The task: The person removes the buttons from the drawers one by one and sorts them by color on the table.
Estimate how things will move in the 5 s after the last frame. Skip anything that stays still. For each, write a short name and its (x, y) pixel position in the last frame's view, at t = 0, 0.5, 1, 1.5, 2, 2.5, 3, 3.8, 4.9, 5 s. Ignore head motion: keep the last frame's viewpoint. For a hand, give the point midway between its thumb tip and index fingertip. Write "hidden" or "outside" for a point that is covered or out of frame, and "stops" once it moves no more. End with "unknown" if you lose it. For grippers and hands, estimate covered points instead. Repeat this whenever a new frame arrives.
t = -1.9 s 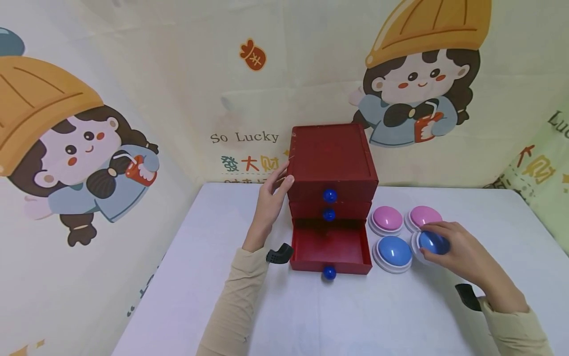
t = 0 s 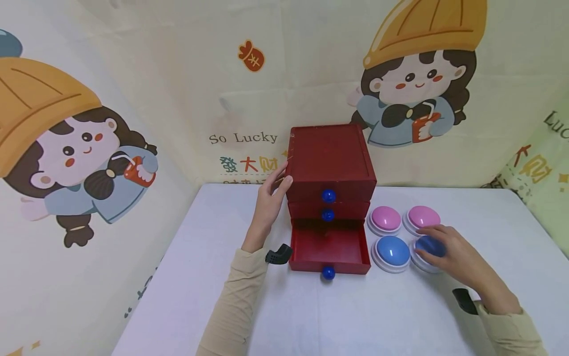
right hand: (419, 246) (412, 244) (397, 247) (383, 251) (372, 257) (363, 264) (357, 269) (345, 280) (337, 288) (336, 288)

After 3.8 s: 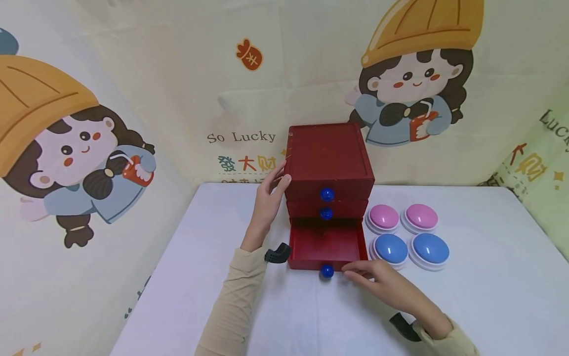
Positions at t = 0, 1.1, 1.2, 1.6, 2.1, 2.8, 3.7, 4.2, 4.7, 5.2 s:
right hand: (344, 278) (335, 285) (334, 285) (331, 285) (328, 284) (326, 280) (326, 277) (326, 275) (327, 274) (327, 268)

